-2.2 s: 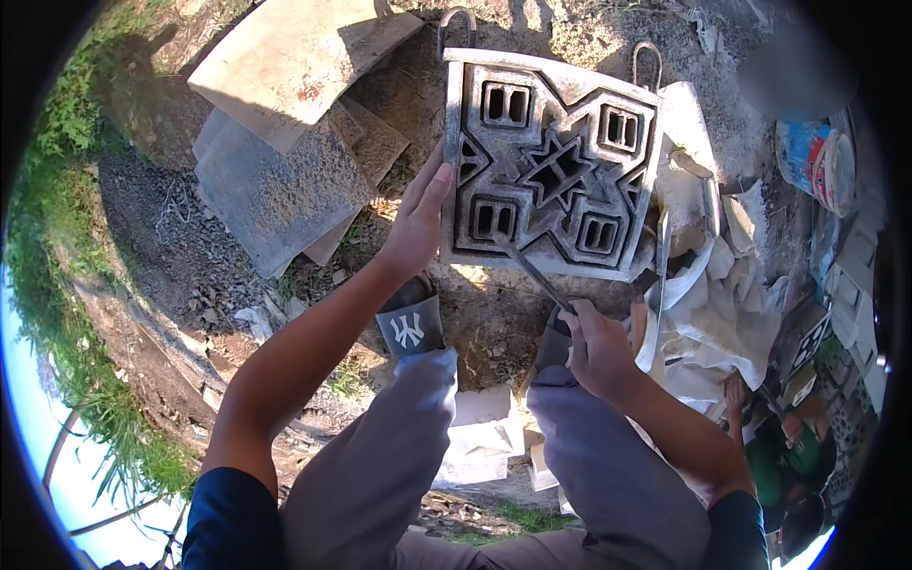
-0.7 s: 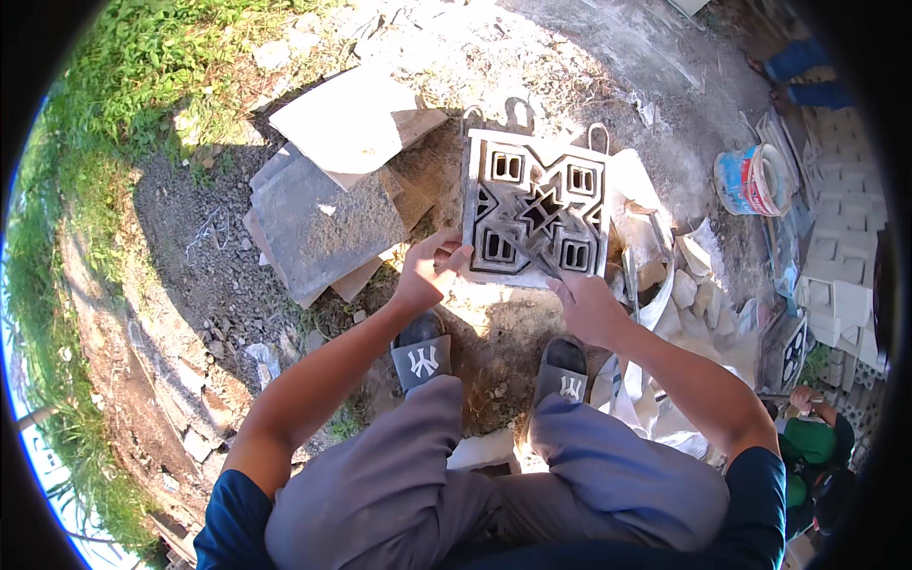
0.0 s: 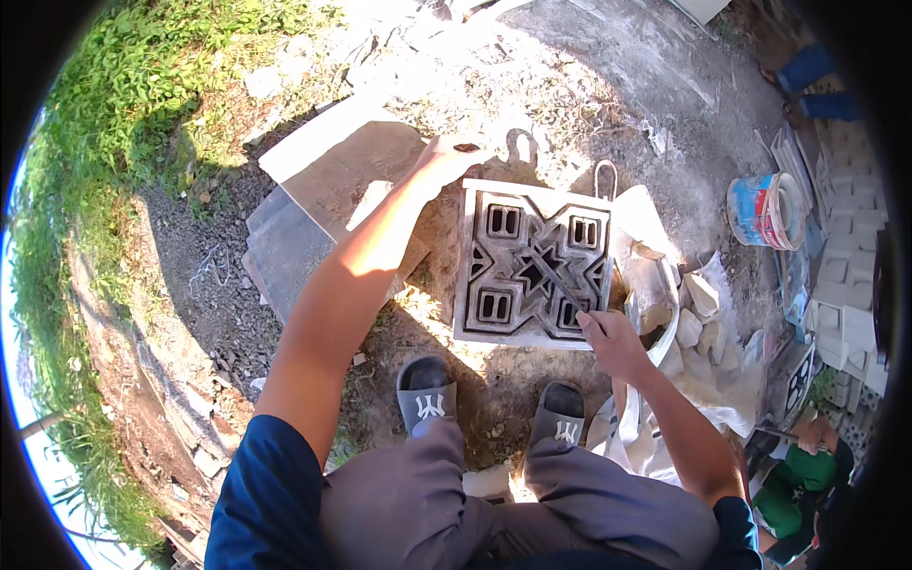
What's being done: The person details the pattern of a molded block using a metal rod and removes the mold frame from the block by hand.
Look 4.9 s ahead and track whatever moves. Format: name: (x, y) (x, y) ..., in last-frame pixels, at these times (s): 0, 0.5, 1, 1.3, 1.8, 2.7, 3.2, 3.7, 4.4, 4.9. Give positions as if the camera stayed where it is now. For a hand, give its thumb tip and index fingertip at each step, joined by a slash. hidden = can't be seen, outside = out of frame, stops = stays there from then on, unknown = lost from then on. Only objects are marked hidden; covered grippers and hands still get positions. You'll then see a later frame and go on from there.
metal rod: (561, 289) (559, 296) (558, 296) (556, 294) (561, 293) (663, 168) (599, 140) (586, 143) (600, 144) (603, 148)
left hand: (488, 152)/(485, 154) (488, 150)/(496, 161) (477, 144)/(478, 154) (484, 146)/(481, 155) (476, 137)/(478, 161) (477, 170)/(481, 170) (457, 176)/(459, 175) (449, 173)/(450, 174) stops
right hand: (583, 318)/(593, 338) (580, 321)/(593, 341) (578, 320)/(594, 343) (577, 319)/(594, 343) (580, 317)/(597, 343) (638, 195)/(651, 221) (569, 170)/(597, 187) (585, 169)/(591, 178) (599, 164)/(591, 177) (596, 161)/(586, 173)

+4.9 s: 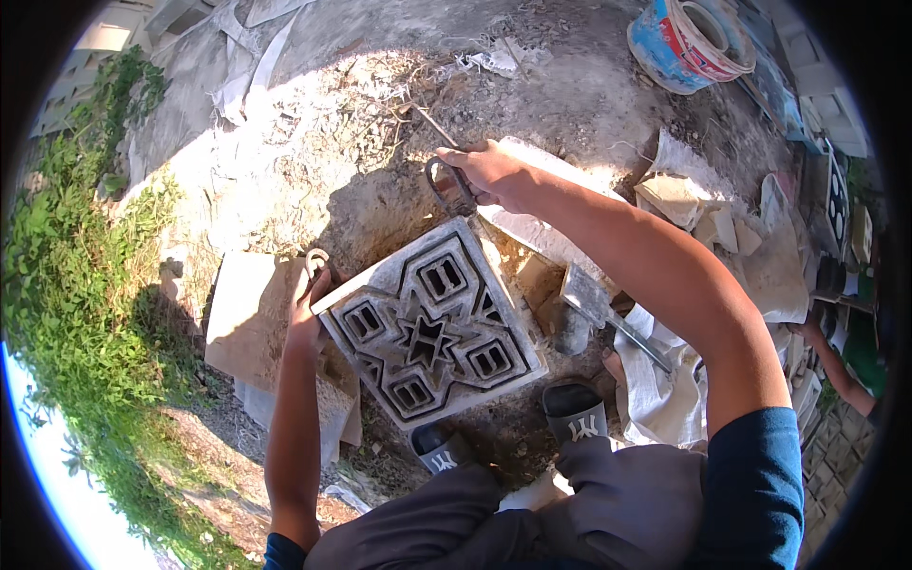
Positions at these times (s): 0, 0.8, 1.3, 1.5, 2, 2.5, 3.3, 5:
metal rod: (437, 128) (498, 110) (502, 332) (520, 343) (524, 344) (542, 341) (507, 397) (462, 441)
left hand: (323, 272)/(330, 268) (316, 301)/(313, 282) (416, 360)/(365, 312) (451, 369)/(405, 311) (468, 370)/(429, 315) (467, 367)/(427, 314) (470, 367)/(426, 319) (507, 373)/(476, 324)
right hand: (436, 152)/(442, 167) (522, 143)/(520, 156) (547, 352)/(563, 341) (571, 362)/(585, 352) (561, 352)/(584, 341) (570, 347)/(575, 340) (565, 385)/(563, 376) (504, 435)/(482, 394)

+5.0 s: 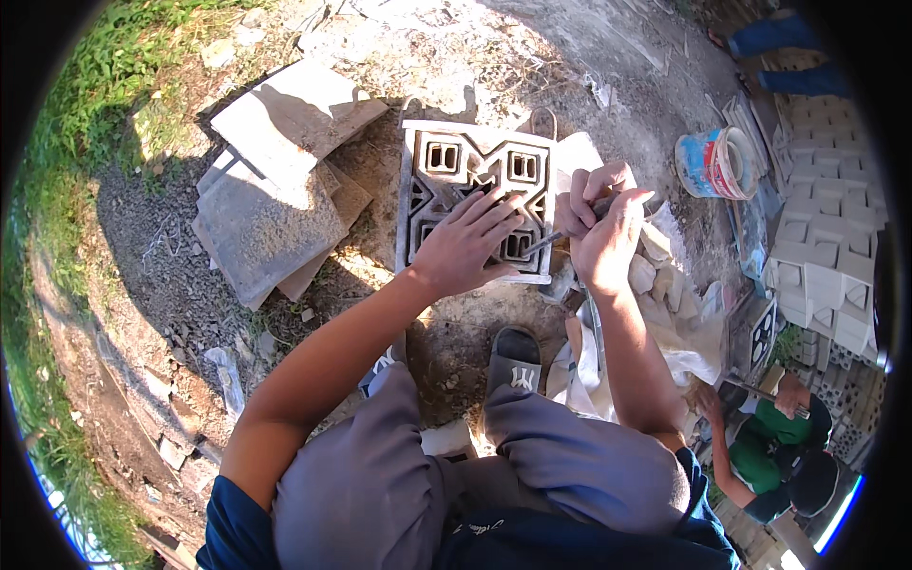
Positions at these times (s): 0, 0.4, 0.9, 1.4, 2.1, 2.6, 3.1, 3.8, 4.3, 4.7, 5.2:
metal rod: (551, 239) (538, 239) (549, 243) (544, 242) hidden hidden hidden (605, 214) (612, 247) (569, 251) (595, 206)
left hand: (517, 270)/(523, 213) (517, 269)/(521, 213) (517, 259)/(531, 229) (534, 257)/(536, 246) (553, 252)/(558, 242) (543, 240)/(560, 228) (546, 255)/(560, 236) (525, 274)/(544, 213) (520, 273)/(541, 211) (518, 286)/(529, 199) (516, 281)/(520, 207)
right hand: (644, 195)/(583, 210) (571, 198)/(571, 238) (597, 177)/(575, 172) (584, 213)/(571, 247) (599, 179)/(577, 213) (586, 200)/(573, 230) (554, 204)/(548, 234) (583, 192)/(565, 212) (593, 204)/(569, 243) (607, 196)/(599, 239) (580, 174)/(568, 213)

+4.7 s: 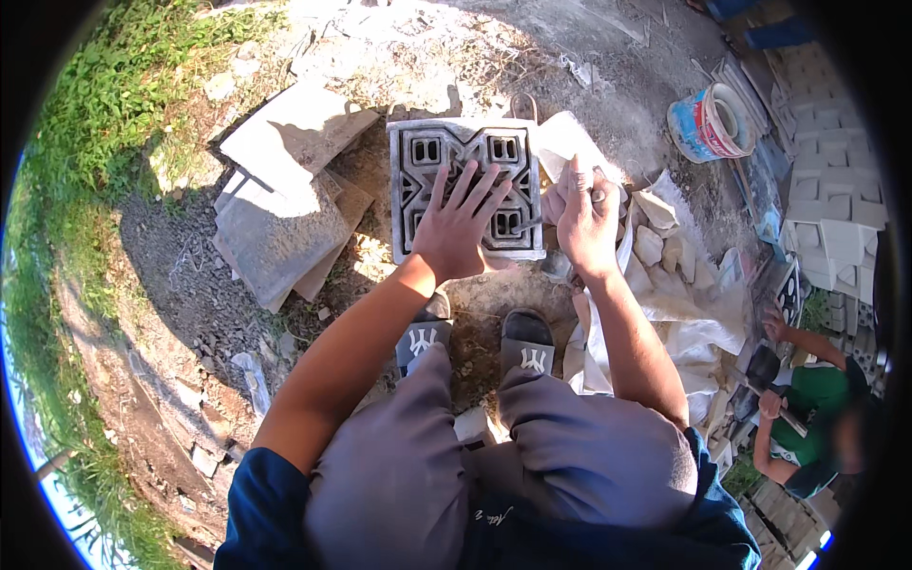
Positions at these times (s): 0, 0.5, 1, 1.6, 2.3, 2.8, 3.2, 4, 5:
metal rod: (543, 219) (563, 173) (571, 229) (534, 221) (531, 225) (525, 223) (515, 110) (484, 163) (473, 163)
left hand: (513, 266)/(510, 181) (510, 262)/(503, 191) (510, 262)/(500, 198) (512, 260)/(495, 196) (506, 257)/(494, 197) (515, 258)/(496, 195) (470, 251)/(466, 203) (434, 205)/(431, 175) (474, 184)/(478, 177)
right hand: (571, 160)/(572, 204) (542, 145)/(538, 184) (553, 184)/(544, 227) (569, 154)/(567, 202) (593, 162)/(588, 211) (569, 168)/(571, 211) (493, 92)/(500, 120) (561, 60)/(547, 104) (473, 102)/(472, 137)

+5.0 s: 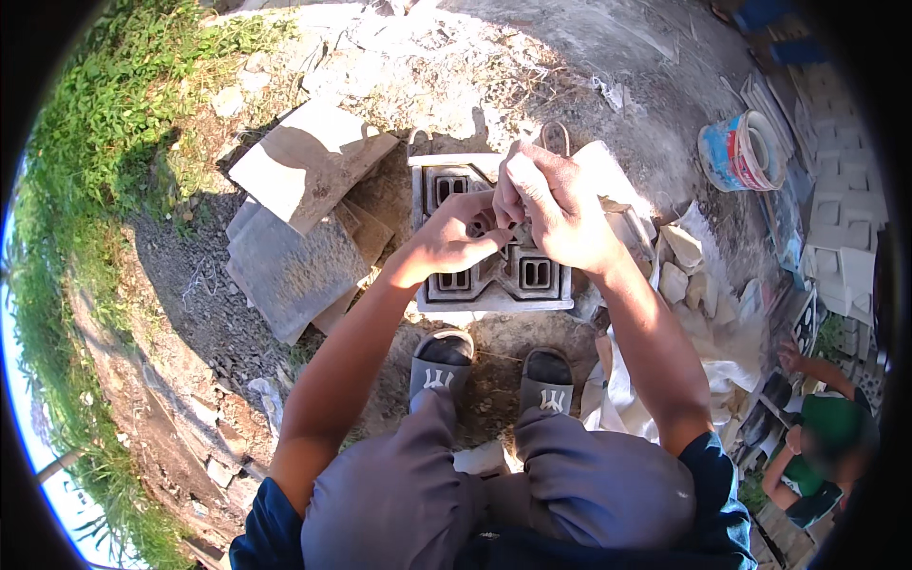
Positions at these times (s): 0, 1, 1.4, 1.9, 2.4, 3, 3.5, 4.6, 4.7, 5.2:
metal rod: (510, 228) (495, 271) (490, 285) (504, 279) (503, 282) (504, 262) (497, 267) (505, 281) (519, 300) (515, 306)
left hand: (506, 233)/(511, 224) (486, 217)/(471, 261) (529, 249)/(492, 271) (530, 226)/(505, 262) (525, 222)/(507, 263) (521, 211)/(504, 253) (520, 216)/(502, 259) (559, 279)/(543, 307) (561, 278)/(546, 305) (580, 373)/(553, 327)
right hand: (514, 158)/(509, 194) (552, 220)/(557, 241) (558, 226)/(563, 246) (562, 224)/(568, 234) (548, 220)/(570, 221) (550, 223)/(571, 226) (549, 219)/(570, 223) (560, 219)/(571, 227) (563, 226)/(559, 238) (508, 248)/(495, 248)

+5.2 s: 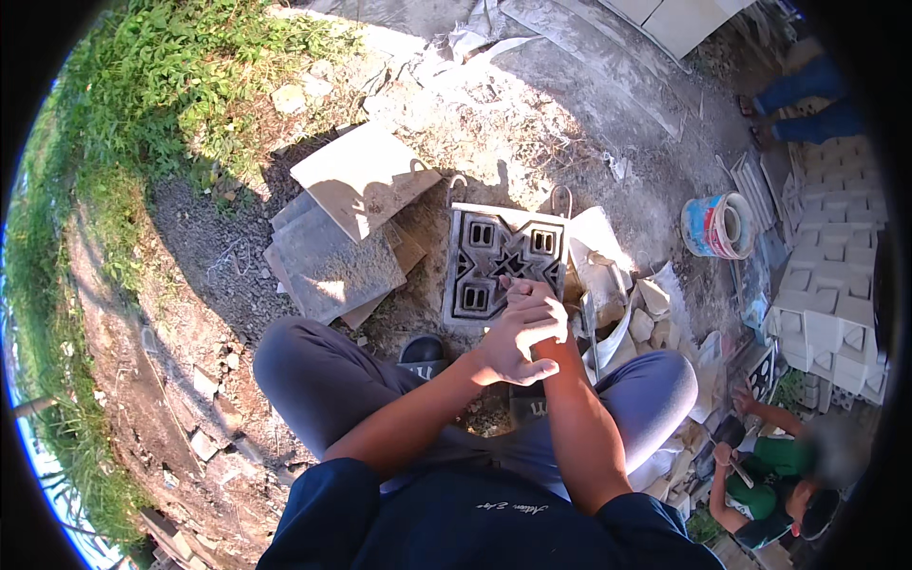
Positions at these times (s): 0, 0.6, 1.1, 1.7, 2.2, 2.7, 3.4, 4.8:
metal rod: (519, 323) (511, 328) (495, 339) (525, 280) (548, 225) (608, 223) (592, 218) hidden
left hand: (567, 366)/(550, 338) (468, 243)/(445, 239) (465, 248)/(448, 247) (455, 274)/(440, 266) (435, 273)/(417, 255) (415, 192)/(412, 151) (446, 167)/(453, 179) (438, 175)/(448, 185)
right hand: (515, 280)/(506, 278) (507, 282)/(504, 287) (500, 284)/(492, 287) (555, 293)/(551, 291) (565, 249)/(587, 256) (627, 245)/(648, 257) (602, 232)/(606, 237) (553, 185)/(548, 193)

